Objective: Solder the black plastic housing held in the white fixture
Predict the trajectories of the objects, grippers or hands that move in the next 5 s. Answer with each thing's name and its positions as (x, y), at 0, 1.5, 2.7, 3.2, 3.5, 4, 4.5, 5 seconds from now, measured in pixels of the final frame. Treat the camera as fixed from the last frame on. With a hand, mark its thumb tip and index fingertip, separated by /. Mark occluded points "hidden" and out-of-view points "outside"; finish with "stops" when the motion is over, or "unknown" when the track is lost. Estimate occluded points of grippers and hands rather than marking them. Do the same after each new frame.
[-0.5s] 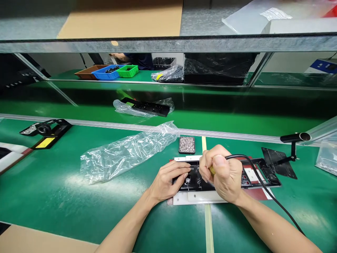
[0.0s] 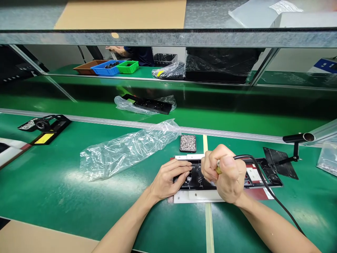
right hand: (222, 153)/(215, 172) (226, 153)/(218, 173) (227, 151)/(219, 171) (225, 151)/(220, 172) (226, 151)/(221, 171) (226, 151)/(221, 170) (227, 151)/(220, 170) (223, 151)/(226, 172)

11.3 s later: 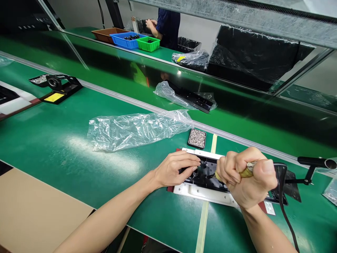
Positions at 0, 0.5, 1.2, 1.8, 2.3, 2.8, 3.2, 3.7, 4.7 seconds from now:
right hand: (264, 156)/(241, 175) (265, 157)/(241, 176) (263, 159)/(240, 177) (266, 159)/(241, 178) (264, 160)/(241, 178) (264, 161)/(241, 179) stops

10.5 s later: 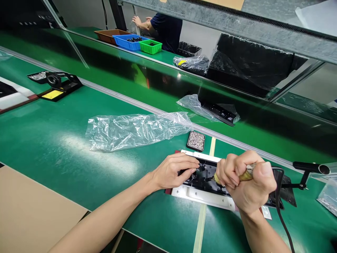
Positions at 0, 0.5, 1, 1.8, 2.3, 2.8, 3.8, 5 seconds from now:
yellow-handled soldering iron: (240, 176) (238, 175) (238, 174) (255, 181) (255, 158) (247, 158) (240, 157) hidden
right hand: (262, 157)/(242, 178) (260, 157)/(239, 177) (261, 156)/(240, 178) (285, 163)/(257, 184) (280, 137)/(256, 156) (264, 137)/(245, 156) (255, 137)/(238, 157) unknown

